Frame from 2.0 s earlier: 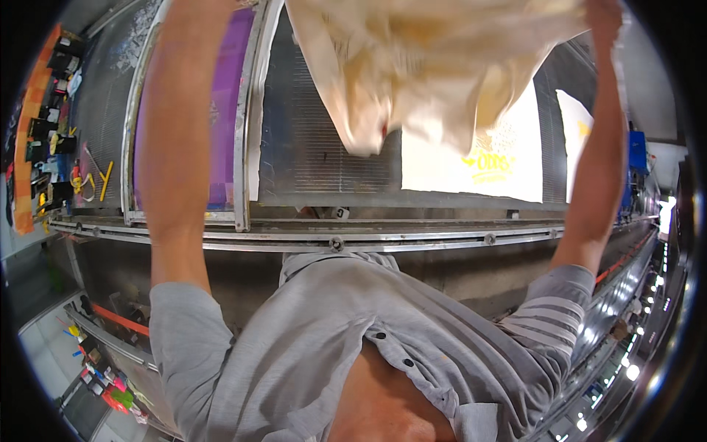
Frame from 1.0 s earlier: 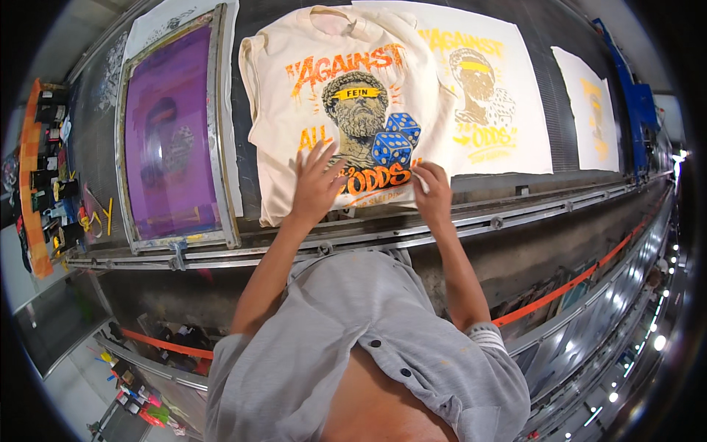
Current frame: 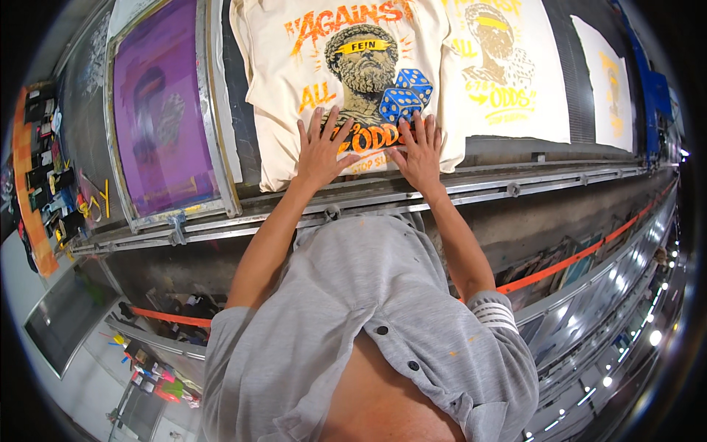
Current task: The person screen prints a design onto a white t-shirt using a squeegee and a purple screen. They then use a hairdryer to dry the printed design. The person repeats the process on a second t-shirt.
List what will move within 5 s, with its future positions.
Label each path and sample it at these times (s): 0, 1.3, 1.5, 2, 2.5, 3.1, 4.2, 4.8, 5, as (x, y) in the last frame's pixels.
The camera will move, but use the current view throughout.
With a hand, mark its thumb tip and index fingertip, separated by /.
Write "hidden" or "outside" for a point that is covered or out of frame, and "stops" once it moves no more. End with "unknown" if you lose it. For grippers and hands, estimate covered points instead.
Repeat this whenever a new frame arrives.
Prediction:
cream printed t-shirt: (356, 72) (351, 57) stops
purple printing screen with metal frame: (160, 110) (160, 110) (160, 110) (160, 110) (160, 110) (160, 110) (157, 134) stops
left hand: (359, 156)/(351, 120) (287, 240)/(292, 219) (296, 239)/(298, 216) (295, 240)/(295, 220) (295, 240)/(295, 220) (284, 236)/(283, 219) (127, 179)/(117, 174) stops

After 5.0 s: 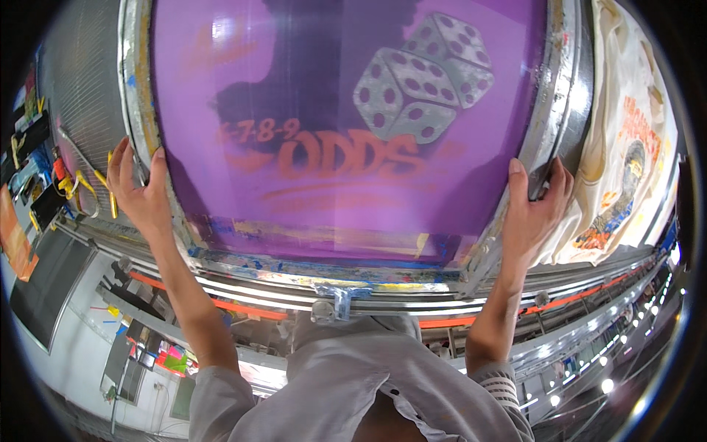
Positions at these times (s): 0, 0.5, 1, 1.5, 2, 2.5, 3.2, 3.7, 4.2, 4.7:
purple printing screen with metal frame: (345, 94) (342, 96) (341, 96) (341, 92) (364, 63) (310, 69) (311, 332) (353, 34) (329, 19) (314, 21)
yellow T-handle socket wrench: (91, 166) (91, 166) (91, 166) (91, 166) (91, 166) (99, 156) (447, 392) (466, 342) (434, 379) (381, 347)
left hand: (155, 152)/(129, 140) (413, 209)/(390, 117) (417, 209)/(389, 120) (421, 208)/(389, 112) (330, 173)/(277, 110) (118, 152)/(119, 159) (373, 359)/(374, 352) (168, 183)/(181, 184) (108, 210)/(138, 200) (98, 229)/(122, 210)
right hand: (515, 163)/(553, 155) (523, 167)/(556, 158) (524, 168)/(555, 158) (525, 172)/(554, 162) (557, 172)/(567, 154) (533, 222)/(532, 206) (456, 352)/(444, 330) (458, 334)/(450, 328) (416, 352)/(395, 352) (386, 326)/(372, 322)

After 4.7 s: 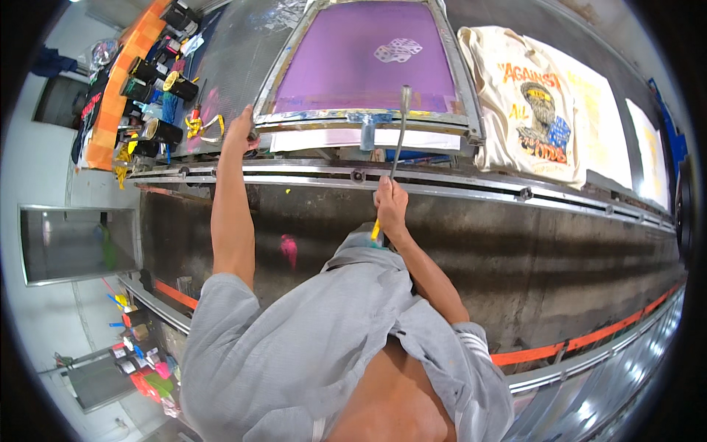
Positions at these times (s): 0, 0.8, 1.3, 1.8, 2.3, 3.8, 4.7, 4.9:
purple printing screen with metal frame: (365, 64) (376, 77) (373, 79) (371, 74) (374, 67) (378, 75) stops
yellow T-handle socket wrench: (395, 164) (453, 91) (453, 91) (447, 91) (446, 93) (454, 93) (460, 90) (460, 88)
left hand: (253, 109)/(258, 124) (289, 139)/(280, 156) (300, 118)/(289, 113) (291, 122)/(279, 117) (287, 127)/(276, 120) (430, 124)/(420, 103) (409, 110)/(395, 91) (398, 121)/(385, 104)
right hand: (400, 179)/(393, 193) (447, 108)/(460, 112) (452, 111)/(460, 115) (447, 113)/(455, 118) (448, 120)/(455, 121) (452, 124)/(458, 122) (457, 124)/(461, 123) (458, 122)/(462, 124)

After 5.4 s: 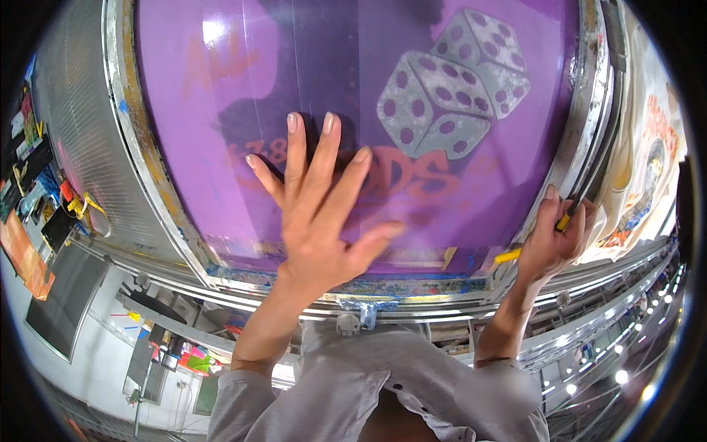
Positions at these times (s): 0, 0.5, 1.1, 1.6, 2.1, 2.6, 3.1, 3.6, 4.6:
purple printing screen with metal frame: (353, 94) (351, 96) (369, 90) (452, 35) (463, 48) outside (362, 49) (364, 42) outside
yellow T-handle socket wrench: (597, 160) (597, 160) (569, 178) (527, 141) (526, 137) (511, 125) (558, 148) (556, 159) (516, 177)
left hand: (400, 228)/(369, 154) (438, 252)/(412, 160) (415, 231)/(392, 147) (393, 210)/(351, 133) (380, 206)/(321, 121) (381, 212)/(341, 141) (441, 216)/(413, 138) (489, 164)/(478, 59) (422, 134)/(390, 29)
right hand: (554, 193)/(560, 209) (554, 190)/(561, 202) (544, 188)/(552, 209) (512, 181)/(530, 193) (510, 173)/(517, 182) (508, 184)/(524, 198) (536, 198)/(547, 210) (534, 205)/(544, 220) (501, 212)/(518, 213)

